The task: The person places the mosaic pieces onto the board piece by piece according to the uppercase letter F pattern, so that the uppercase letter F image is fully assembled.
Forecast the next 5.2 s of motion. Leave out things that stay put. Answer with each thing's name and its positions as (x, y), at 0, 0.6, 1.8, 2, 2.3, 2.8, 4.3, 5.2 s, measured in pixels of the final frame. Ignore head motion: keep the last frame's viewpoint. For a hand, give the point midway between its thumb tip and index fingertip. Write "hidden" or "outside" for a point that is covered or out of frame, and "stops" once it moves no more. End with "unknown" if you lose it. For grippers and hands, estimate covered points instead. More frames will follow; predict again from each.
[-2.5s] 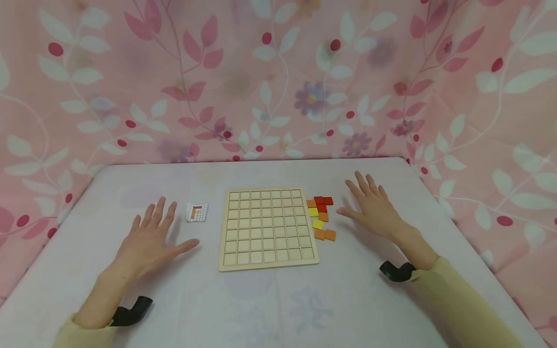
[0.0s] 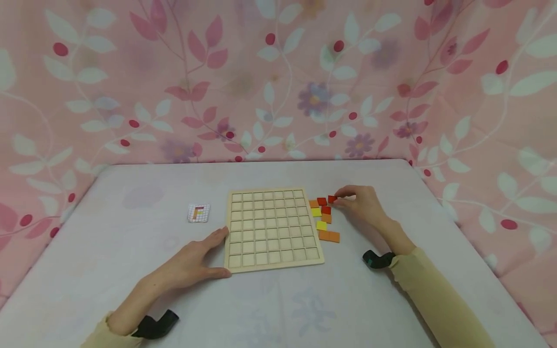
red square tile: (332, 199) (303, 196) (279, 201) stops
right hand: (333, 200) (304, 195) (280, 200) (279, 200) (279, 201) (279, 202) (329, 195) (325, 202)

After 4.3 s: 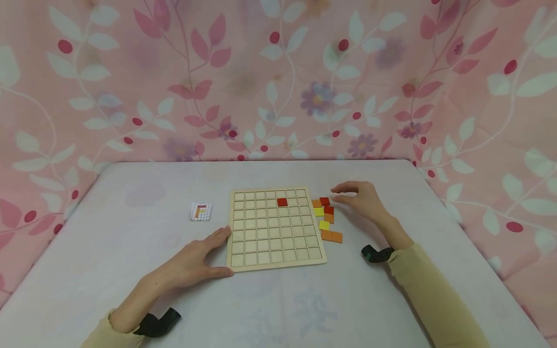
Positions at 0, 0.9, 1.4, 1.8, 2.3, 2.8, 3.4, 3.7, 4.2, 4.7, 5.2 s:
red square tile: (325, 201) (324, 201) (324, 201) (325, 202) (325, 201) (312, 196) (289, 197) (279, 197) (271, 199) stops
right hand: (331, 195) (327, 202) (327, 202) (327, 203) (328, 202) (315, 197) (291, 197) (281, 197) (271, 200) stops

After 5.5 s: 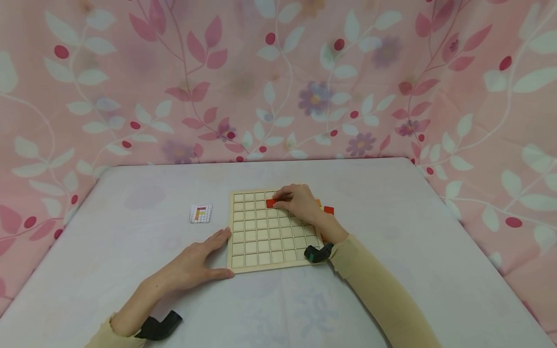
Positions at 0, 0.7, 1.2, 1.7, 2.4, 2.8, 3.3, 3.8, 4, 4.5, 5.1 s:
right hand: (271, 203) (271, 203) (297, 189) (324, 195) (334, 206) (331, 211) (332, 211) (332, 209) (332, 209) (332, 209) (328, 202)

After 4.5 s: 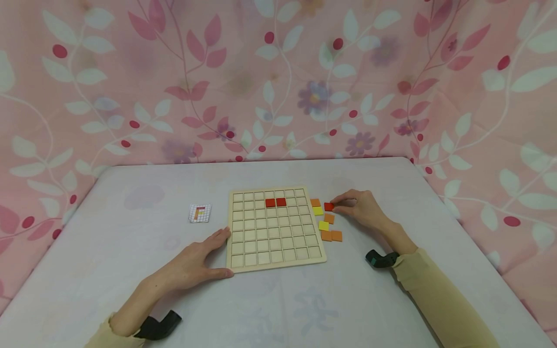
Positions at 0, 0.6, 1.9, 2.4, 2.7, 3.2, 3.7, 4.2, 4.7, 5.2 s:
red square tile: (329, 207) (324, 200) (277, 197) (262, 198) (259, 201) stops
right hand: (331, 208) (327, 201) (278, 197) (263, 198) (260, 201) (260, 202) (260, 203) (260, 202) (265, 199) (294, 200)

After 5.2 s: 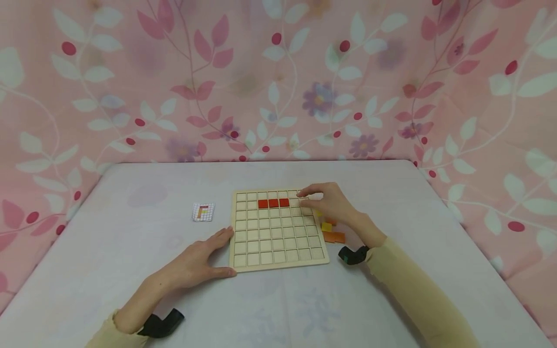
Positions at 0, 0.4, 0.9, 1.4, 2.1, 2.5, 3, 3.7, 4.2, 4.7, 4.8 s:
orange square tile: (332, 221) (332, 221) (332, 221) (332, 221) (332, 218) (332, 218) (332, 218) (329, 208) (303, 203) (279, 203) (276, 204)
right hand: (297, 201) (322, 206) (336, 215) (336, 219) (334, 220) (334, 220) (334, 220) (333, 210) (306, 204) (281, 204) (276, 204)

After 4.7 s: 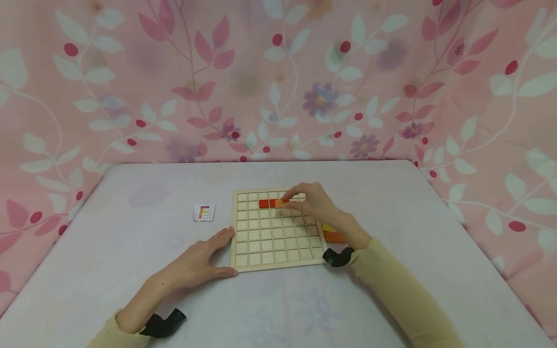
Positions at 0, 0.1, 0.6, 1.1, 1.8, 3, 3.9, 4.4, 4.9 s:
orange square tile: (280, 203) (277, 204) (267, 205) (267, 208) (265, 212) stops
right hand: (282, 204) (277, 204) (268, 206) (268, 207) (265, 212) (264, 213) (304, 196) (319, 200) (322, 203)

